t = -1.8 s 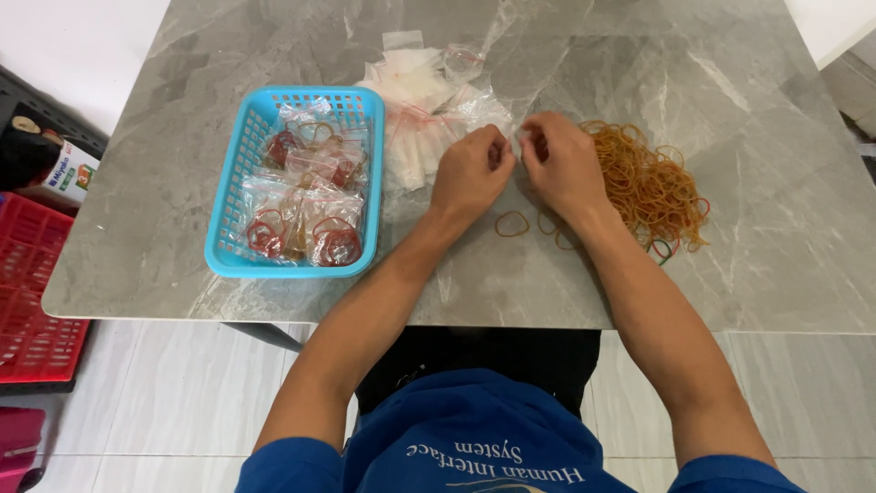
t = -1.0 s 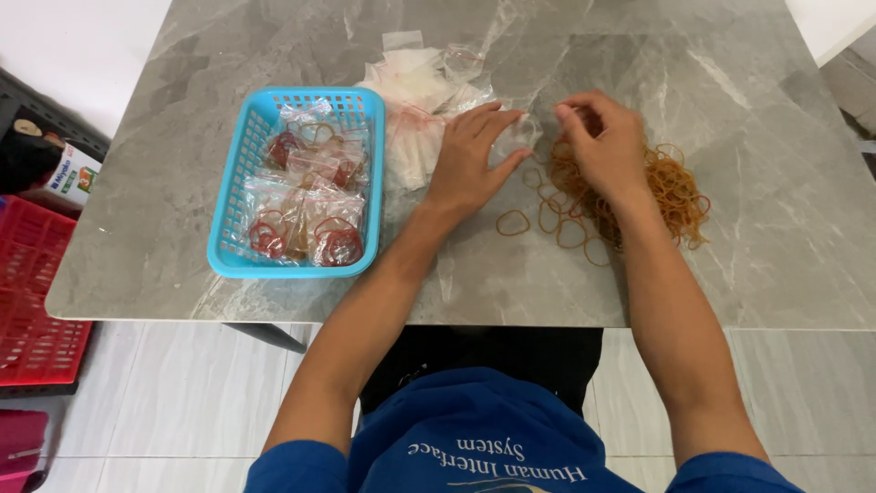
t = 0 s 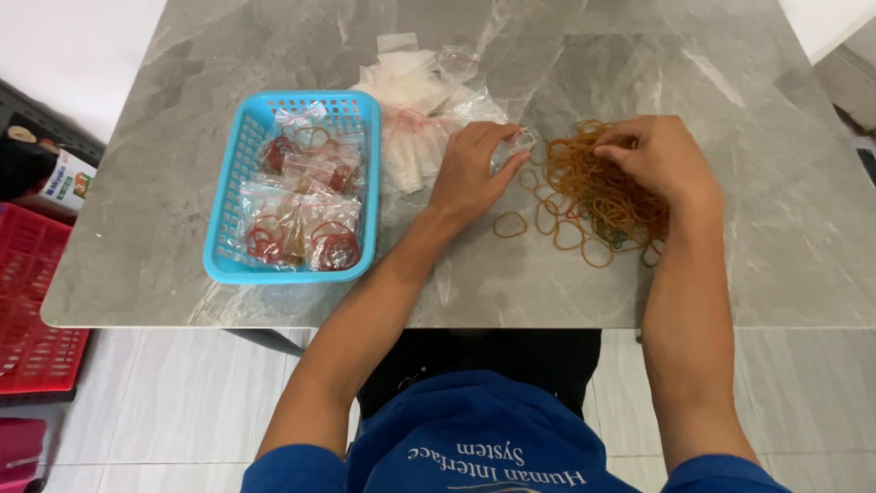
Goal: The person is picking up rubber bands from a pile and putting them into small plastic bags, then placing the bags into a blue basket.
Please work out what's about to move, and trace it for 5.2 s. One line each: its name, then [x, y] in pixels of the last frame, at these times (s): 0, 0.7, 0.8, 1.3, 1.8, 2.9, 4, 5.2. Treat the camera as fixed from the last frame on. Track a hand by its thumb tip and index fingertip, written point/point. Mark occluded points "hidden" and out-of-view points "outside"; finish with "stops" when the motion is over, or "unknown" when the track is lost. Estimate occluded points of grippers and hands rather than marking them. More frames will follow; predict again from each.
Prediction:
small clear zip bag: [513, 147] [517, 154] [516, 155] [522, 159] [497, 137] [514, 149] [513, 143] [521, 154]
tan rubber band: [509, 225] [509, 225] [509, 225] [509, 225] [509, 225] [536, 142] hidden hidden
left hand: [525, 156]/[520, 131] [533, 165]/[529, 137] [534, 166]/[528, 138] [533, 179]/[539, 148] [513, 141]/[503, 121] [527, 159]/[523, 135] [525, 152]/[519, 128] [531, 162]/[527, 140]
right hand: [601, 148]/[595, 149] [543, 140]/[552, 132] [534, 148]/[540, 137] [523, 160]/[552, 197] [522, 181]/[522, 163] [550, 145]/[541, 134] [618, 110]/[629, 113] [540, 135]/[543, 124]

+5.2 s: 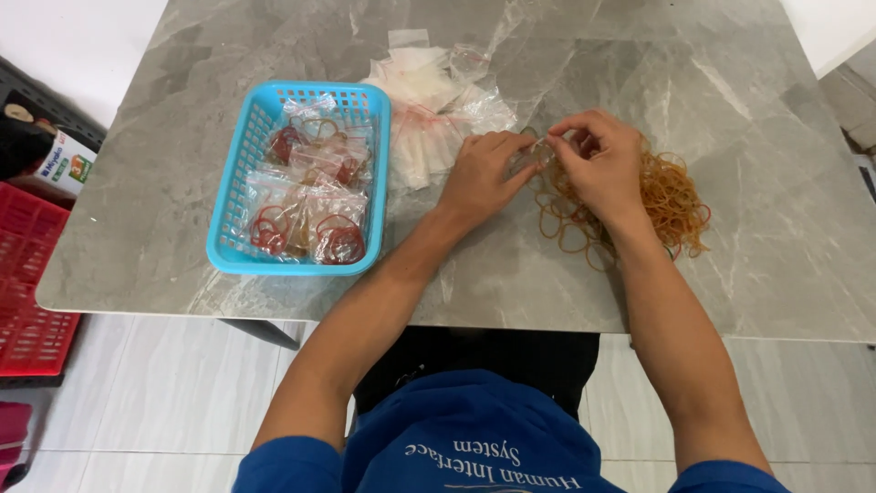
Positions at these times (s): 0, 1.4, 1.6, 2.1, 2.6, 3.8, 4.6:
small clear zip bag: [528, 156] [496, 141] [502, 143] [513, 144] [519, 153] [501, 144] [515, 149]
tan rubber band: [536, 180] [536, 180] [534, 180] [535, 163] [536, 143] hidden hidden
left hand: [538, 164]/[535, 142] [518, 139]/[508, 125] [518, 141]/[511, 128] [526, 149]/[517, 133] [528, 161]/[526, 138] [517, 142]/[510, 134] [527, 154]/[523, 141]
right hand: [548, 138]/[552, 126] [532, 193]/[553, 179] [534, 186]/[545, 175] [541, 168]/[550, 170] [545, 142]/[547, 135] [529, 208]/[544, 201] [548, 146]/[552, 143]

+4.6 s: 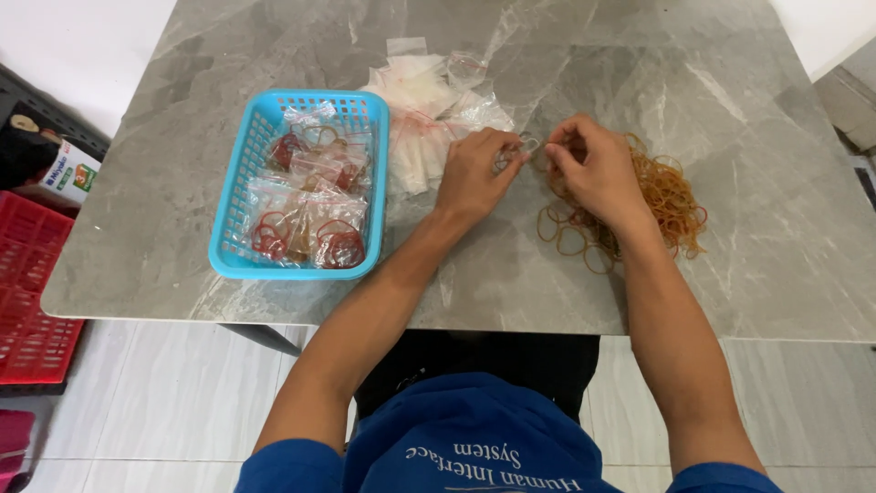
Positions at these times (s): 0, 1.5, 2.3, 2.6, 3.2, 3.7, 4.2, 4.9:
left hand: [525, 158]/[521, 145] [531, 175]/[531, 154] [524, 172]/[525, 151] [521, 175]/[523, 153] [524, 163]/[519, 146] [524, 162]/[520, 146] [528, 167]/[524, 151] [524, 174]/[525, 144]
right hand: [545, 150]/[550, 147] [513, 167]/[517, 189] [542, 143]/[529, 168] [519, 156]/[527, 182] [627, 140]/[635, 143] [643, 106]/[649, 121] [561, 131]/[574, 128] [518, 159]/[522, 152]

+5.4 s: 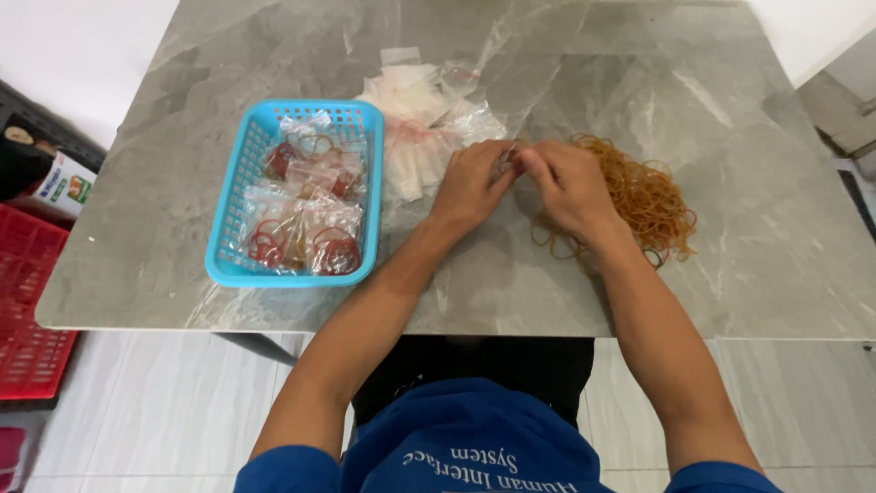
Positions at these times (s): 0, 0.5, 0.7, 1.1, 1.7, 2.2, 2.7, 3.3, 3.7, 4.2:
left hand: [515, 174]/[517, 146] [523, 180]/[530, 159] [518, 172]/[523, 156] [520, 176]/[526, 154] [523, 161]/[521, 150] [522, 156]/[517, 146] [524, 157]/[519, 147] [524, 168]/[520, 152] [518, 176]/[519, 154] [522, 184]/[528, 160]
right hand: [523, 153]/[519, 168] [523, 163]/[531, 185] [515, 161]/[515, 164] [506, 172]/[512, 171] [556, 132]/[560, 147] [590, 159]/[593, 147] [601, 134]/[592, 129] [552, 142]/[558, 128] [519, 164]/[517, 165] [501, 183]/[519, 187]

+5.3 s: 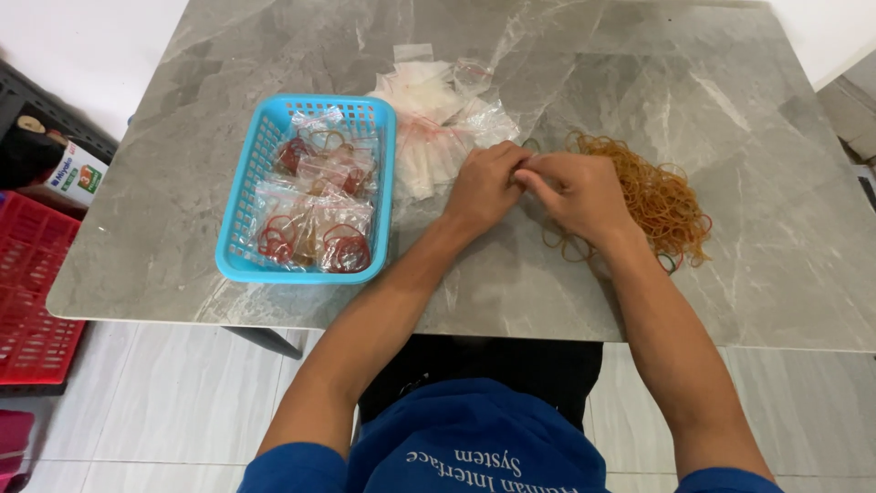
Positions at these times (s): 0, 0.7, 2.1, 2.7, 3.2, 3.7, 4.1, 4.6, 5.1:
small clear zip bag: [521, 170] [525, 167] [517, 159] [520, 161] [521, 162] [525, 168] [527, 170] [533, 175] [547, 155]
left hand: [531, 181]/[533, 161] [532, 180]/[538, 156] [527, 170]/[519, 146] [529, 171]/[520, 149] [527, 173]/[523, 153] [527, 183]/[529, 154] [531, 187]/[538, 159] [545, 173]/[534, 165] [537, 160]/[538, 152]
right hand: [521, 173]/[529, 174] [518, 175]/[527, 178] [572, 134]/[566, 132] [602, 149]/[608, 147] [598, 131]/[605, 132] [528, 173]/[525, 176] [522, 176]/[539, 191] [547, 162]/[545, 153] [575, 121]/[579, 107]

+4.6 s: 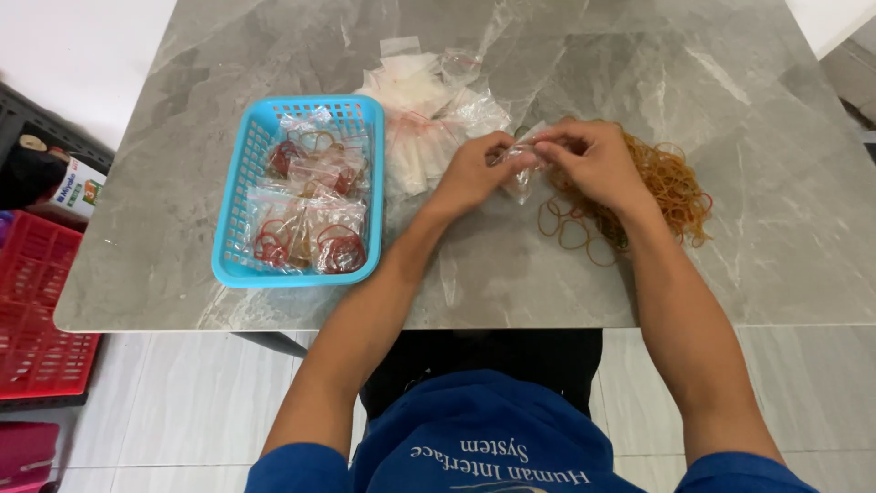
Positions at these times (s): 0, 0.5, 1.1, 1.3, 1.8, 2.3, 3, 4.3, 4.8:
small clear zip bag: [524, 164] [537, 143] [517, 156] [524, 131] [517, 85] [512, 82] [505, 130] [504, 142] [550, 70]
left hand: [535, 162]/[525, 154] [527, 148]/[528, 141] [510, 126]/[512, 146] [520, 103]/[518, 121] [507, 69]/[503, 69] [494, 47]/[496, 53] [494, 110]/[500, 107] [491, 103]/[493, 114] [468, 104]/[483, 120]
right hand: [537, 150]/[535, 141] [562, 107]/[566, 91] [524, 118]/[516, 130] [544, 95]/[527, 121] [524, 66]/[515, 85] [532, 39]/[533, 78] [512, 109]/[508, 129] [515, 107]/[513, 141] [573, 71]/[561, 63]

